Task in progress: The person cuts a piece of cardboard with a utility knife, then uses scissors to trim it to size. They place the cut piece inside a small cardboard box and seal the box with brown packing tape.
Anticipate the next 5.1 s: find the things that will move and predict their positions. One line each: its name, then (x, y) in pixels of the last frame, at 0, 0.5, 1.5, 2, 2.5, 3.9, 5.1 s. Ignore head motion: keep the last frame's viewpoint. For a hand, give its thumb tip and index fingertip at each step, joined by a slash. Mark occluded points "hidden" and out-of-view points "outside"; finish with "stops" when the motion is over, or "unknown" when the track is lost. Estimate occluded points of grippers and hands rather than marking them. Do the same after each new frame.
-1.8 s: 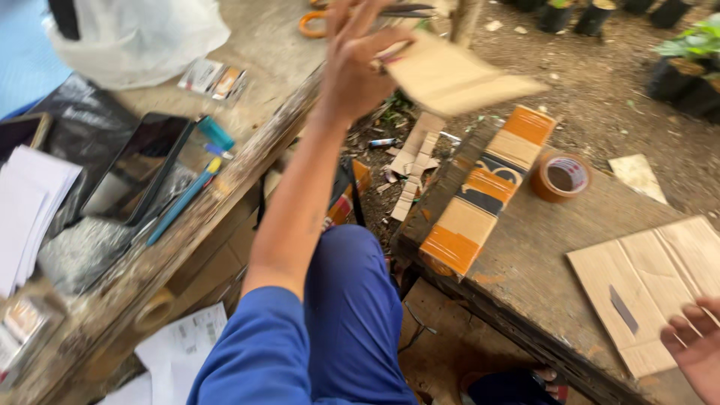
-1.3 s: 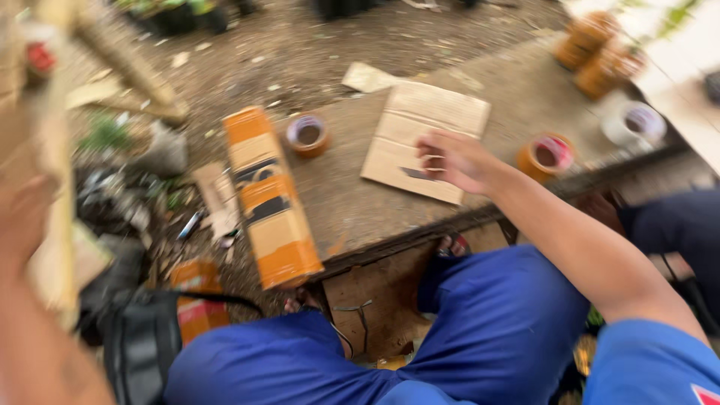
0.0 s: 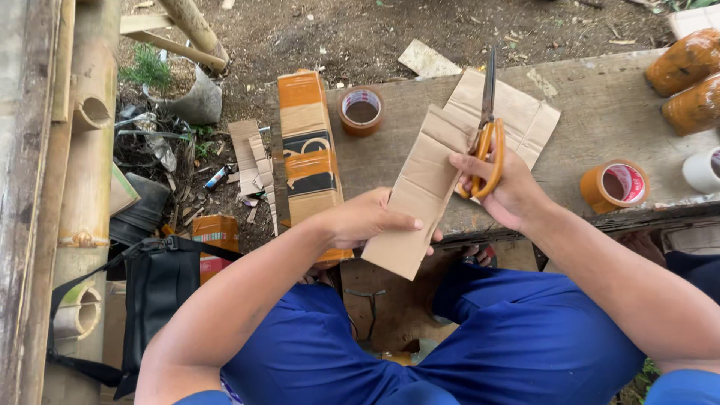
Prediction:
brown cardboard strip: (422, 189) (368, 94) (316, 112) (329, 116) (325, 115) (338, 132) (366, 176)
orange-handled scissors: (486, 135) (482, 167) (440, 202) (437, 205) (435, 204) (443, 208) (458, 219)
left hand: (418, 219)/(437, 208) (341, 150)/(335, 129) (368, 155)/(372, 144) (382, 165)/(382, 151) (383, 167)/(386, 153) (363, 158)/(362, 149) (371, 162)/(370, 147)
right hand: (466, 150)/(470, 146) (477, 179)/(473, 179) (439, 211)/(429, 217) (423, 217)/(430, 212) (422, 218)/(437, 218) (431, 224)/(450, 231) (448, 231)/(441, 235)

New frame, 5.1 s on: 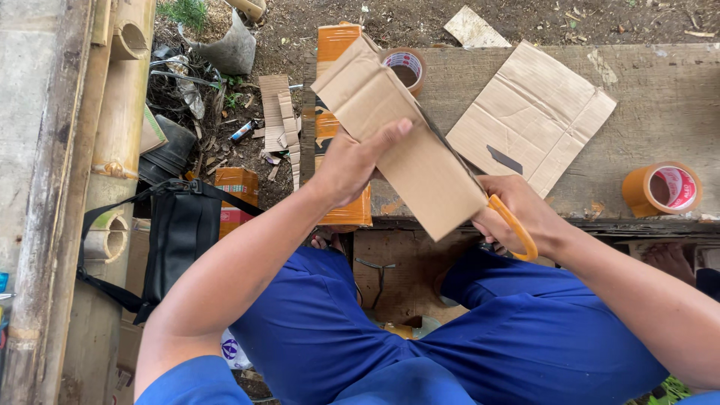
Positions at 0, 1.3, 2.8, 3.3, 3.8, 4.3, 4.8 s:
brown cardboard strip: (399, 141) (436, 184) (232, 188) (257, 193) (158, 132) (214, 163) (253, 128)
orange-handled scissors: (486, 200) (485, 195) (266, 157) (274, 145) (227, 79) (267, 58) (357, 124)
left hand: (408, 126)/(408, 111) (417, 145)/(420, 127) (183, 128)/(197, 123) (224, 140)/(236, 132) (112, 128)/(129, 108) (186, 144)/(177, 107) (244, 105)/(234, 82)
right hand: (476, 211)/(467, 214) (468, 213)/(462, 208) (244, 176)/(260, 180) (257, 166)/(247, 167) (215, 102)/(241, 89) (245, 59)/(271, 47) (336, 124)/(368, 145)

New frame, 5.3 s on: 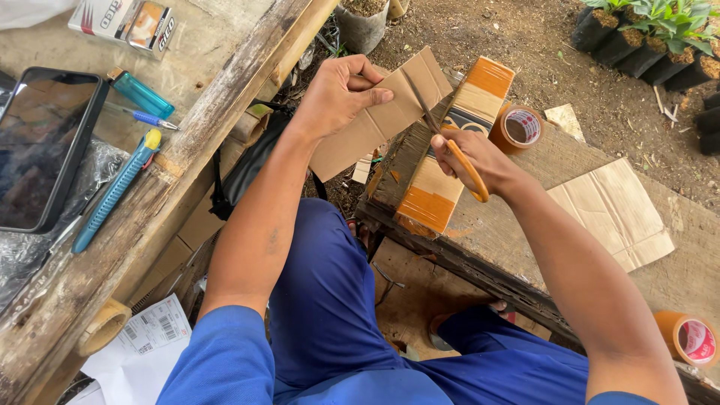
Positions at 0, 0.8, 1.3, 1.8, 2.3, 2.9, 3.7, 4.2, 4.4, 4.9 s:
brown cardboard strip: (380, 115) (380, 125) (348, 131) (447, 168) (548, 208) (532, 182) (542, 188) (536, 189) (535, 190) (502, 218)
orange-handled scissors: (443, 137) (439, 140) (417, 131) (548, 140) (639, 226) (545, 246) (559, 246) (548, 246) (544, 249) (517, 261)
left hand: (391, 96)/(382, 86) (390, 104)/(380, 95) (367, 102)/(358, 95) (480, 146)/(472, 131) (542, 206)/(542, 197) (523, 185)/(530, 174) (533, 191)/(543, 180) (526, 191)/(536, 182) (524, 190)/(534, 182) (501, 218)/(503, 216)
right hand: (433, 132)/(450, 166) (431, 134)/(446, 172) (411, 130)/(434, 171) (517, 146)/(522, 153) (601, 234)/(604, 232) (538, 249)/(535, 255) (568, 255)/(547, 262) (542, 245)/(540, 273) (537, 247)/(540, 273) (509, 269)/(514, 293)

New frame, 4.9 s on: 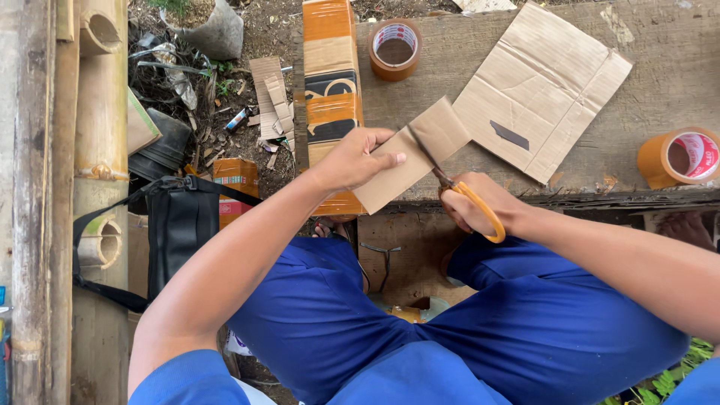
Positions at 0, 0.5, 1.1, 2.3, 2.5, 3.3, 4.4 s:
brown cardboard strip: (409, 155) (401, 169) (393, 130) (417, 91) (422, 96) (426, 104) (422, 146)
orange-handled scissors: (452, 186) (467, 175) (467, 152) (419, 173) (419, 181) (428, 180) (496, 184)
left hand: (405, 157)/(412, 151) (409, 159)/(414, 156) (390, 132)/(398, 114) (394, 127)/(399, 106) (400, 131)/(407, 114) (404, 138)/(411, 118) (402, 154)/(409, 163)
right hand: (447, 198)/(465, 218) (439, 191)/(460, 217) (447, 164)/(469, 193) (451, 164)/(447, 164) (441, 174)/(449, 168) (439, 175)/(457, 182) (436, 177)/(464, 215)

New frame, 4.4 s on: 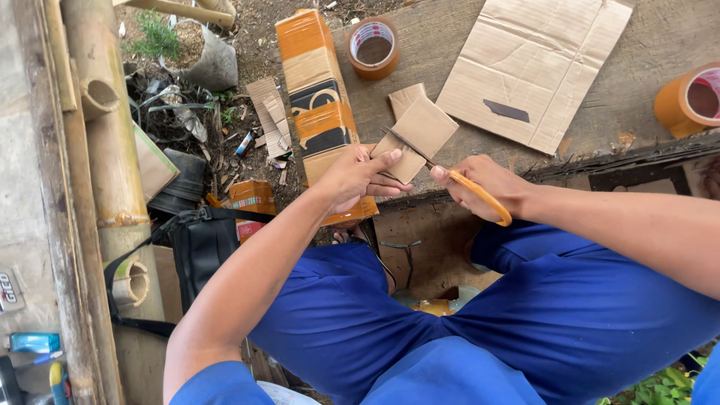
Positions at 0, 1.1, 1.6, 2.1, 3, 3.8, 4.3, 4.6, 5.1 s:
brown cardboard strip: (416, 137) (399, 126) stops
orange-handled scissors: (450, 174) (537, 79) (576, 84) (568, 88) stops
long cardboard box with orange tape: (322, 118) (322, 118) (319, 122) (278, 97) (321, 75) (294, 171) (278, 175) (277, 175) (288, 170)
small cardboard square: (406, 100) (406, 100) (406, 100) (402, 100) outside (189, 193) (220, 199) (210, 203) (241, 179)
left hand: (395, 149)/(406, 157) (229, 172)/(201, 164) (358, 108)/(280, 62) (308, 129)/(174, 58) (359, 150)/(269, 85) (327, 197)/(205, 52) (332, 197)/(276, 126) (312, 184)/(272, 136) (297, 177)/(279, 123)
right hand: (433, 166)/(470, 199) (515, 88)/(555, 93) (573, 99)/(611, 79) (436, 106)/(403, 63) outside (318, 146)/(259, 101) (299, 128)/(276, 46) (286, 86)/(268, 51) (289, 91)/(283, 51)

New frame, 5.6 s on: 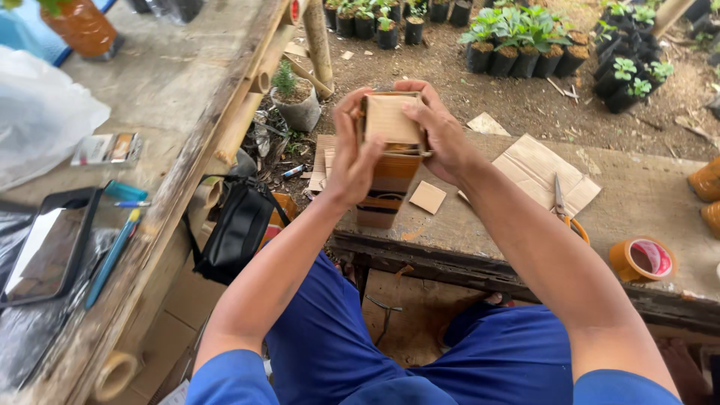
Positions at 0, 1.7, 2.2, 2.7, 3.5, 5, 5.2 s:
long cardboard box with orange tape: (390, 152) (410, 170) (411, 172) (428, 183) (415, 188) stops
small cardboard square: (393, 120) (410, 160) (408, 168) (426, 177) (416, 184) stops
brown packing tape roll: (432, 142) (432, 142) (431, 144) (449, 141) (445, 129) (451, 131) (439, 129)
left hand: (389, 142)/(367, 90) (404, 183)/(392, 150) (412, 196)/(388, 152) (431, 207)/(410, 158) (415, 213)/(403, 161) (335, 132)/(343, 104) (388, 129)/(397, 98)
right hand: (408, 111)/(401, 93) (482, 110)/(463, 97) (434, 144)/(452, 155) (453, 152)/(455, 145) (434, 146)/(457, 155) (452, 164)/(455, 146) (448, 166)/(449, 149)

